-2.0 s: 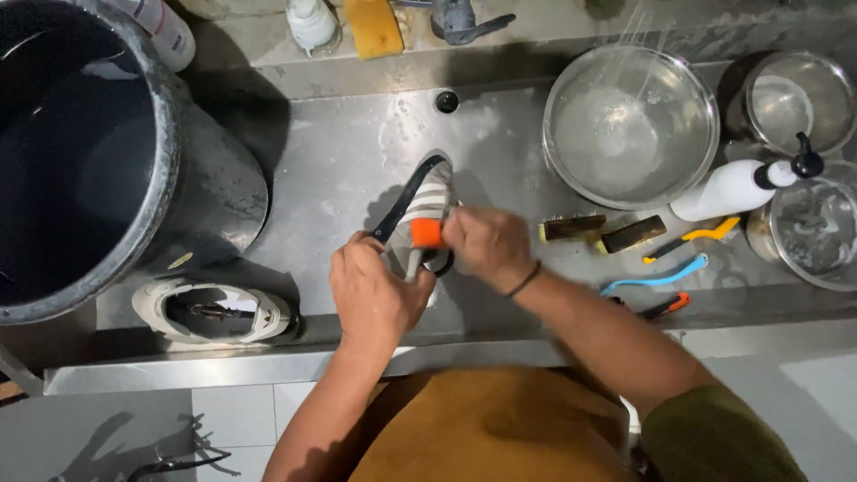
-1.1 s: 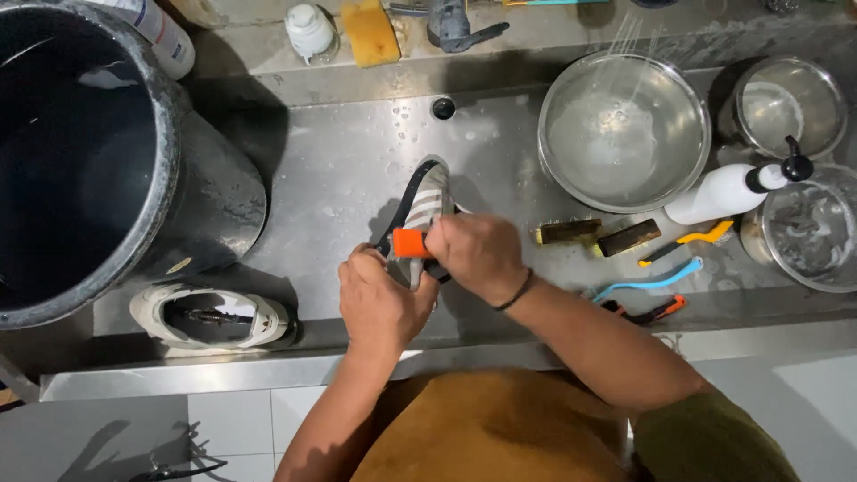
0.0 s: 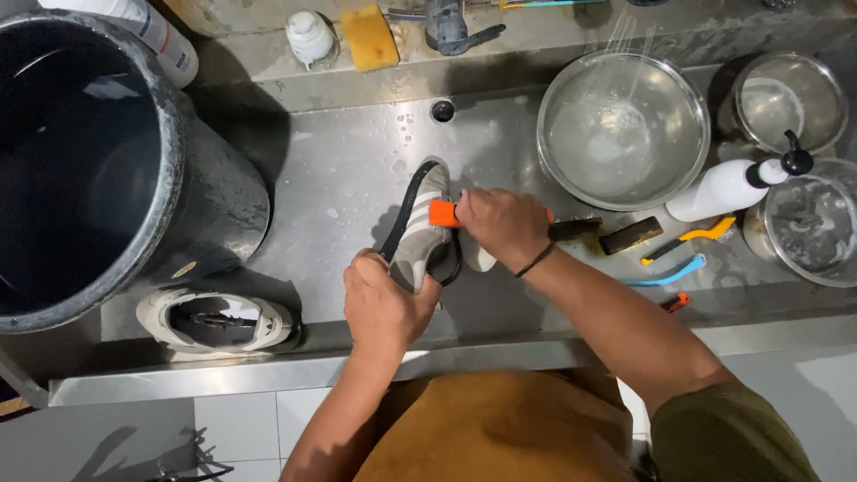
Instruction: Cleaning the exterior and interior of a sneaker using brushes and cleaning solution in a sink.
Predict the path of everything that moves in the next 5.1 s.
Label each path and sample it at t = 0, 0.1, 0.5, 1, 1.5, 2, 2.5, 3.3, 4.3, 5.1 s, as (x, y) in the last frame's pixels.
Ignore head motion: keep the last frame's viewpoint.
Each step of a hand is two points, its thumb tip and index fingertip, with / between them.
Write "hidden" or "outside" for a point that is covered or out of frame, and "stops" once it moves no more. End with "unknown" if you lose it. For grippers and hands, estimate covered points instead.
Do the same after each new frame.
orange scrub brush with black grip: (459, 214) (443, 234) (444, 241) (445, 235) (608, 146) (459, 214) (437, 248) (451, 238) (456, 239) (593, 147)
left hand: (425, 287)/(390, 272) (425, 284)/(388, 271) (421, 286)/(387, 272) (424, 284)/(391, 273) (413, 283)/(388, 239) (417, 271)/(383, 232) (421, 277)/(385, 246) (423, 282)/(390, 268) (425, 290)/(393, 277) (420, 289)/(387, 273)
right hand: (468, 195)/(487, 222) (447, 219)/(467, 240) (445, 235)/(465, 242) (449, 227)/(469, 241) (614, 144)/(633, 145) (471, 222)/(454, 198) (444, 256)/(426, 223) (453, 250)/(442, 222) (464, 248)/(450, 221) (589, 154)/(598, 131)

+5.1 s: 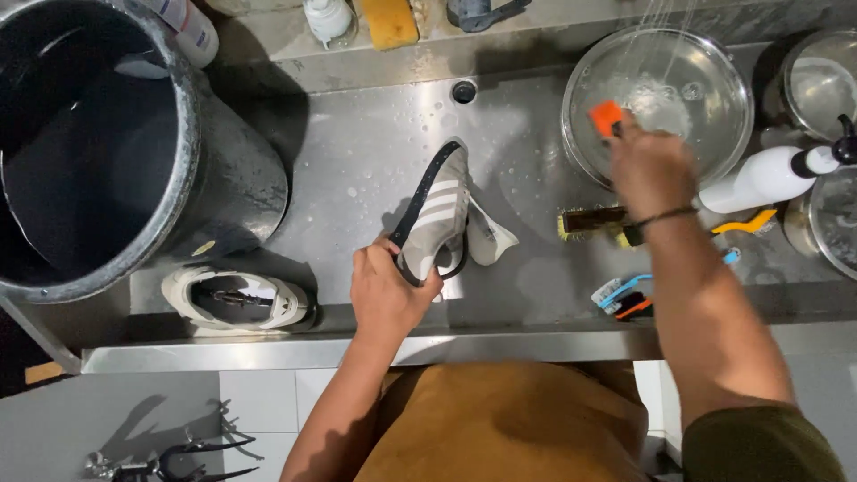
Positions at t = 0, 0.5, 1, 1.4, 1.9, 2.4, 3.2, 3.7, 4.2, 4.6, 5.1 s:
grey sneaker with white stripes and black sole: (439, 214) (435, 213) (442, 210) (432, 226) (428, 230) (412, 246) (407, 250) (396, 248) (411, 249) stops
orange scrub brush with black grip: (617, 131) (469, 221) (444, 247) (462, 216) (457, 198) (446, 210) (459, 192) (599, 116) (441, 197) (423, 212) (456, 166)
left hand: (430, 277)/(398, 259) (431, 271)/(400, 259) (435, 278)/(401, 265) (429, 285)/(400, 272) (410, 298)/(406, 246) (384, 298)/(384, 249) (370, 297)/(375, 251) (359, 297)/(349, 268) (378, 273)/(386, 222) stops
right hand: (613, 139)/(624, 114) (482, 231)/(463, 216) (454, 256)/(442, 230) (473, 222)/(457, 205) (463, 205)/(443, 187) (459, 209)/(431, 196) (463, 198)/(453, 184) (615, 127)/(610, 108) (448, 188)/(453, 199) (423, 201)/(446, 209) (461, 154)/(476, 167)

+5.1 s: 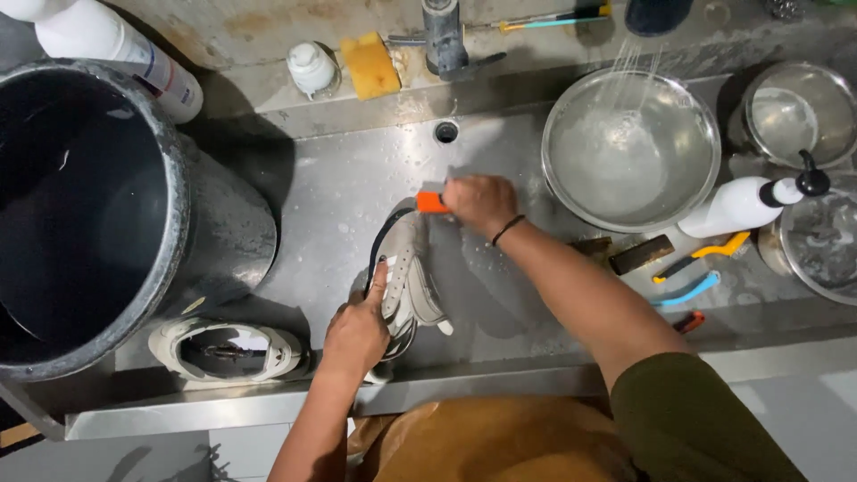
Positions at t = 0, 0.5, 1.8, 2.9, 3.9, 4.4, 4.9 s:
grey sneaker with white stripes and black sole: (404, 284) (402, 285) (399, 295) (432, 276) (432, 286) (431, 287) (376, 268)
orange scrub brush with black grip: (446, 202) (411, 236) (594, 153) (450, 225) (429, 247) (459, 227) (516, 299)
left hand: (374, 321)/(380, 264) (368, 320)/(373, 263) (392, 274)/(384, 271) (430, 265)/(397, 204) (428, 276)/(398, 216) (431, 286)/(398, 224) (334, 250)/(297, 210)
right hand: (450, 190)/(465, 202) (413, 230)/(427, 235) (609, 163)/(612, 158) (463, 191)/(480, 211) (444, 216)/(468, 224) (480, 203)/(497, 224) (523, 295)/(535, 303)

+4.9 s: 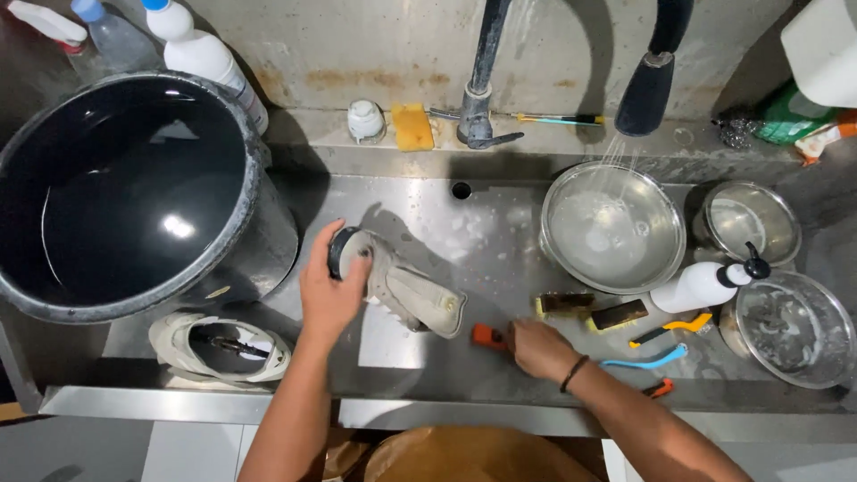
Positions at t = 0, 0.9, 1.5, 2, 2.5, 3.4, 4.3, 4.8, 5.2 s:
grey sneaker with white stripes and black sole: (395, 281) (498, 246) (512, 260) (513, 260) (468, 262) (478, 256) (441, 247) (429, 246) (447, 248)
orange scrub brush with black grip: (506, 340) (516, 360) stops
left hand: (363, 259)/(341, 220) (511, 196)/(508, 194) (523, 218)/(526, 216) (520, 224)/(518, 222) (506, 238)/(513, 214) (471, 235)/(477, 205) (405, 266)/(397, 253) (391, 273)/(382, 263) (421, 279)/(409, 269)
right hand: (511, 342)/(522, 352) (561, 156)/(541, 168) (582, 164)/(566, 173) (574, 188)/(566, 203) (596, 217)/(580, 225) (588, 205)/(589, 203) (479, 275)/(482, 259) (439, 304)/(432, 276) (431, 321)/(436, 315)

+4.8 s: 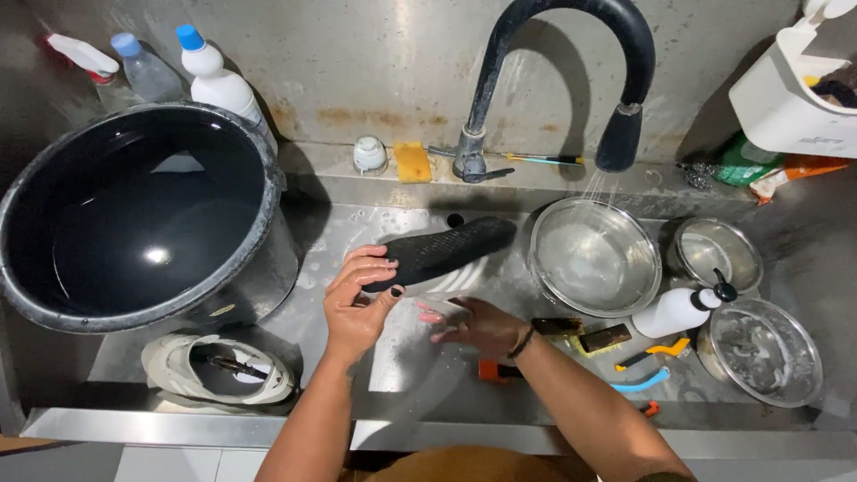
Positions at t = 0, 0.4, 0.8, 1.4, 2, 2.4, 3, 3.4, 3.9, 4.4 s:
grey sneaker with white stripes and black sole: (439, 258) (451, 265) (458, 283) (433, 249) (413, 275) (404, 250) (417, 270) (416, 262) (428, 263) (440, 260)
orange scrub brush with black grip: (505, 371) (505, 371) (505, 371) (505, 371) (505, 371) (505, 371) (549, 385) (586, 382) stops
left hand: (404, 282)/(395, 274) (433, 288)/(421, 278) (446, 292)/(446, 285) (355, 272)/(348, 267) (408, 276)/(398, 255) (405, 259)/(363, 242) (402, 284)/(374, 254) (401, 269)/(378, 235) (431, 268)/(403, 226) (439, 272)/(412, 223)
right hand: (441, 320)/(433, 294) (432, 339)/(436, 333) (419, 347)/(415, 329) (483, 262)/(485, 244) (486, 272)/(484, 246) (624, 328)/(610, 321) (580, 389)/(525, 378) (721, 325)/(718, 314) (696, 312)/(764, 293) (719, 314)/(769, 292)

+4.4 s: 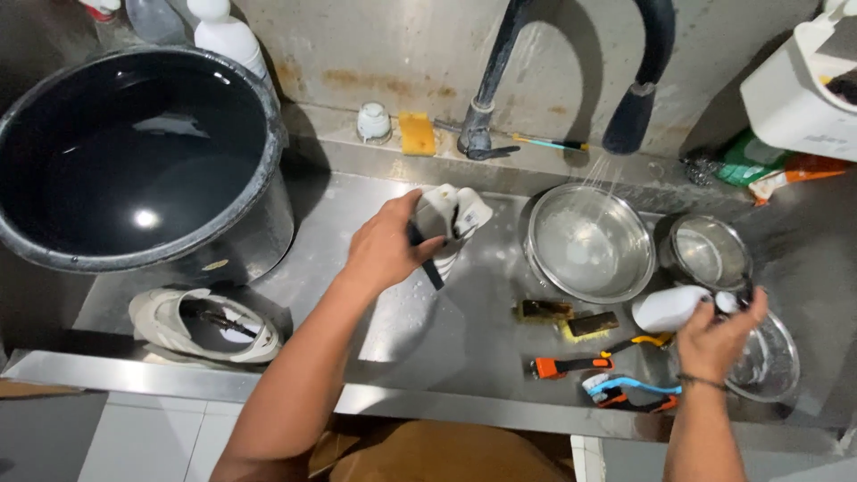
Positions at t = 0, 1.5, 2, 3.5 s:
grey sneaker with white stripes and black sole: (442, 230) (460, 286) (418, 258) (397, 259)
white bottle with black pump: (678, 308) (526, 341) (509, 330) (644, 313)
left hand: (441, 241)/(417, 191) (433, 336)/(455, 303) (404, 259)/(371, 235) (370, 249)/(367, 226)
right hand: (709, 309)/(759, 290) (513, 292)/(512, 243) (492, 280)/(495, 244) (655, 300)/(713, 262)

